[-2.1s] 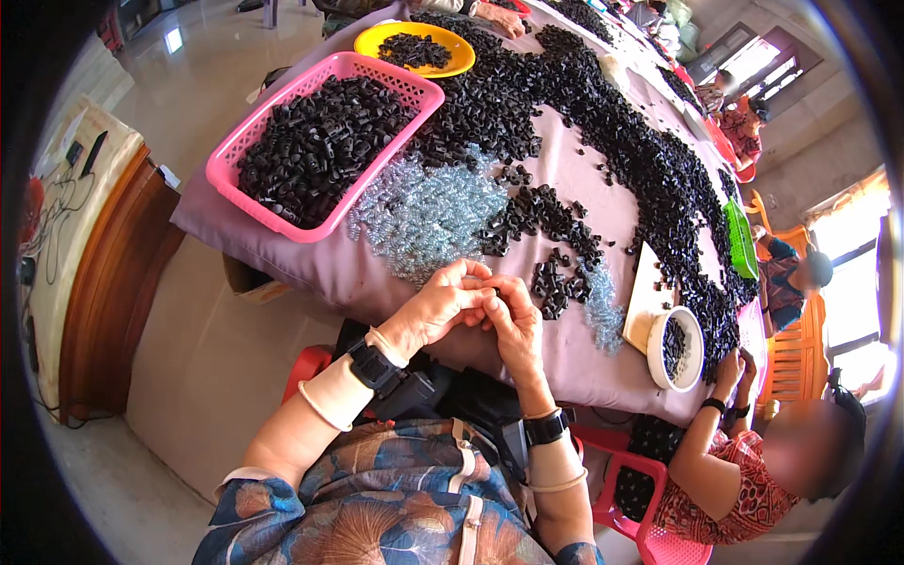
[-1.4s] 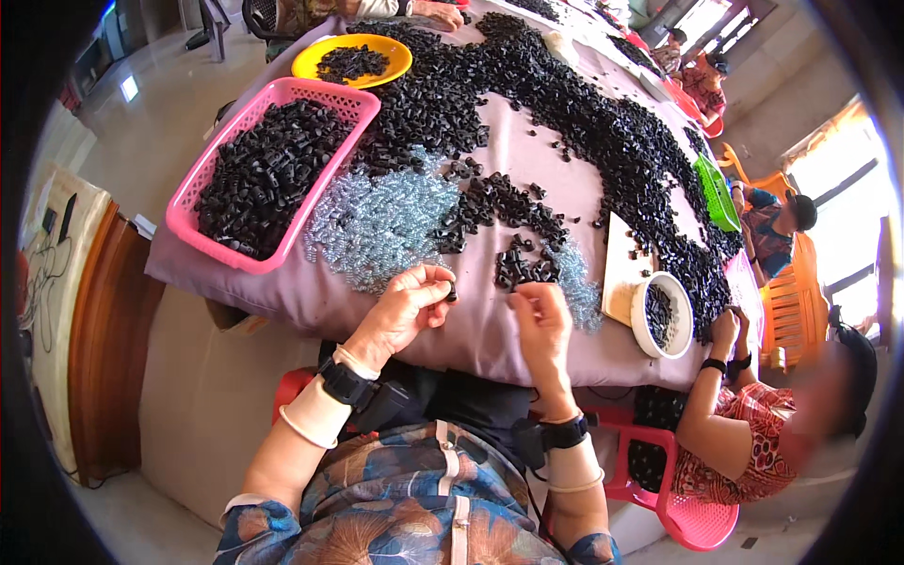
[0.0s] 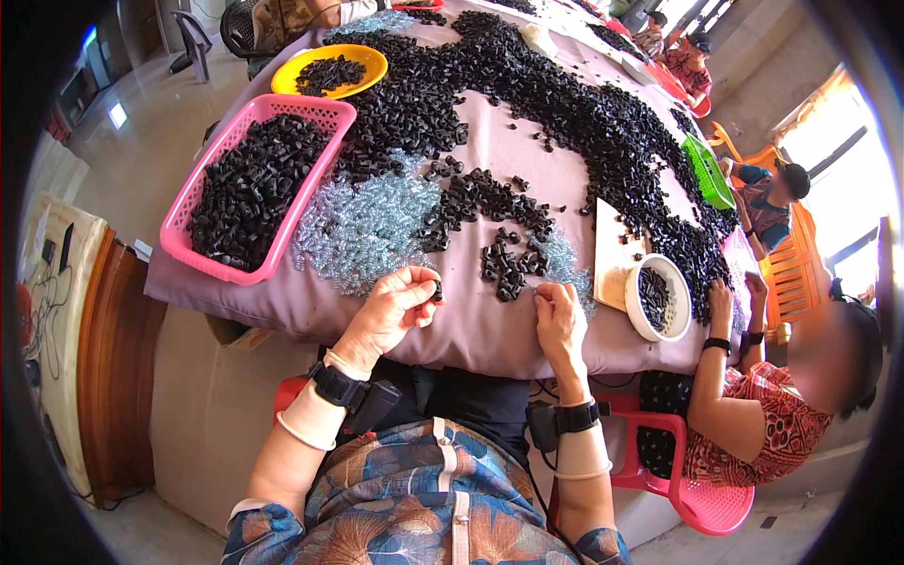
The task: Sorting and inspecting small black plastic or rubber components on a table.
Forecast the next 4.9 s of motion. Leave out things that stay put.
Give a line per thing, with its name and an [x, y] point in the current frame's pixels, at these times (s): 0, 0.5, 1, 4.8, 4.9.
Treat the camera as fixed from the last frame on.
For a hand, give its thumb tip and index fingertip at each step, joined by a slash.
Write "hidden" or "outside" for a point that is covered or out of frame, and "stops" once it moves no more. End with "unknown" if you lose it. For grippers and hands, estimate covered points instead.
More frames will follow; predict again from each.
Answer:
left hand: [429, 284]/[436, 279] [431, 282]/[437, 277] [256, 152]/[263, 159] unknown

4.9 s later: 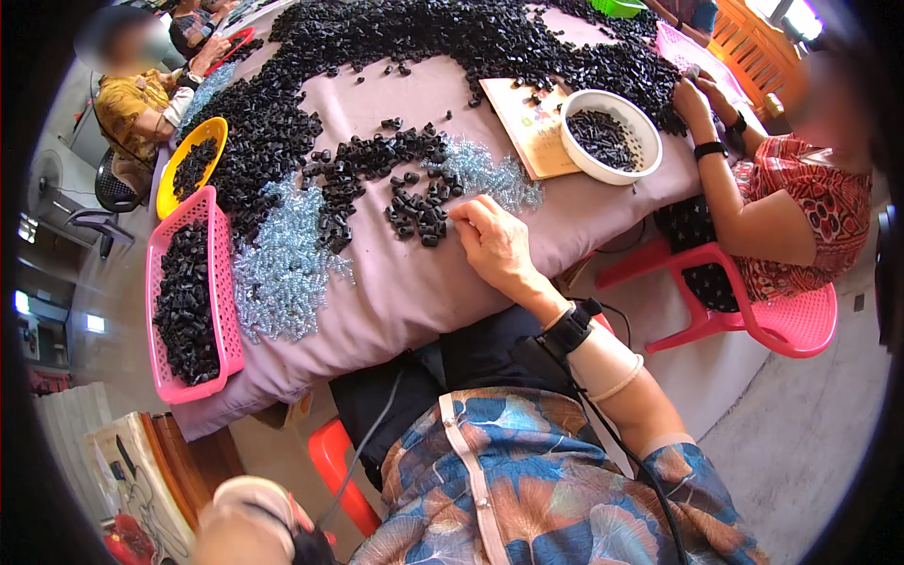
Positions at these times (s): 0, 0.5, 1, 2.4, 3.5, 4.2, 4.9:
small black plastic cap: hidden hidden hidden hidden hidden [343, 231] [363, 228]
left hand: outside [427, 243]/[431, 235] [439, 252]/[442, 248] [432, 229]/[440, 248] [321, 250]/[321, 253] [347, 240]/[342, 233] [356, 236]/[358, 228]
right hand: [461, 224]/[458, 220] [466, 227]/[463, 219] [448, 248]/[443, 240] [477, 213]/[475, 199] [443, 240]/[441, 235] stops

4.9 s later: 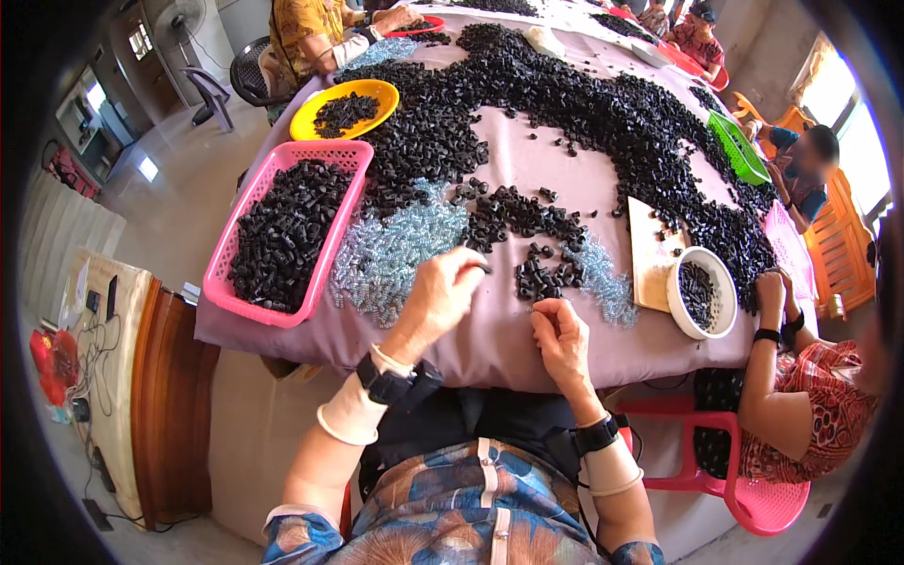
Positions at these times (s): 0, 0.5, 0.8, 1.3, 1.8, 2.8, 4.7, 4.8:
small black plastic cap: [486, 268] [515, 318] [513, 312] [496, 318] [504, 323] [501, 312] [469, 284] [469, 285]
left hand: [477, 272]/[481, 265] [510, 319]/[515, 312] [516, 314]/[516, 305] [500, 330]/[503, 312] [507, 331]/[509, 322] [498, 315]/[508, 309] [455, 288]/[466, 282] [456, 288]/[467, 282]
right hand: [536, 316]/[537, 311] [541, 317]/[538, 310] [537, 317]/[535, 312] [533, 317]/[531, 312] [522, 321]/[518, 317] [514, 313]/[505, 304] [484, 292]/[483, 283] [484, 292]/[482, 282]

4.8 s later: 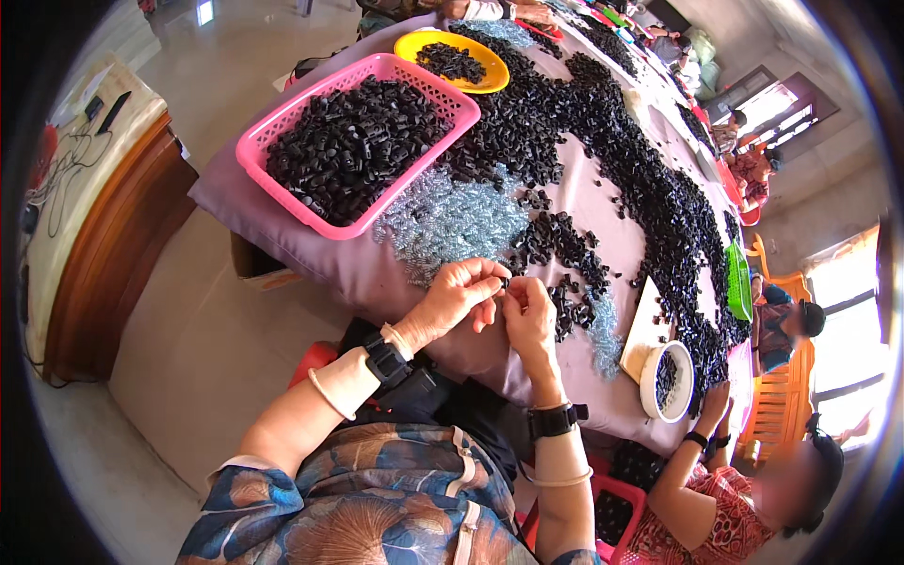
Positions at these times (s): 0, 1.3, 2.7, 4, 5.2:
right hand: [509, 295]/[512, 285] [518, 298]/[519, 291] [517, 298]/[519, 291] [518, 260]/[520, 253] [521, 296]/[522, 290]

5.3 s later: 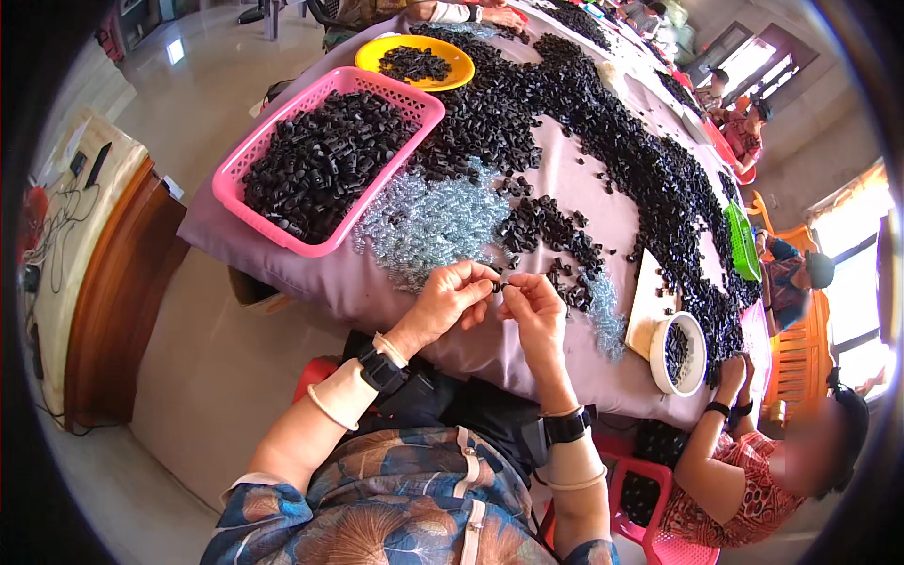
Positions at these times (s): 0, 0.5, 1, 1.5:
right hand: [509, 288]/[509, 282] [492, 300]/[497, 297] [494, 304]/[500, 301] [483, 302]/[491, 279]

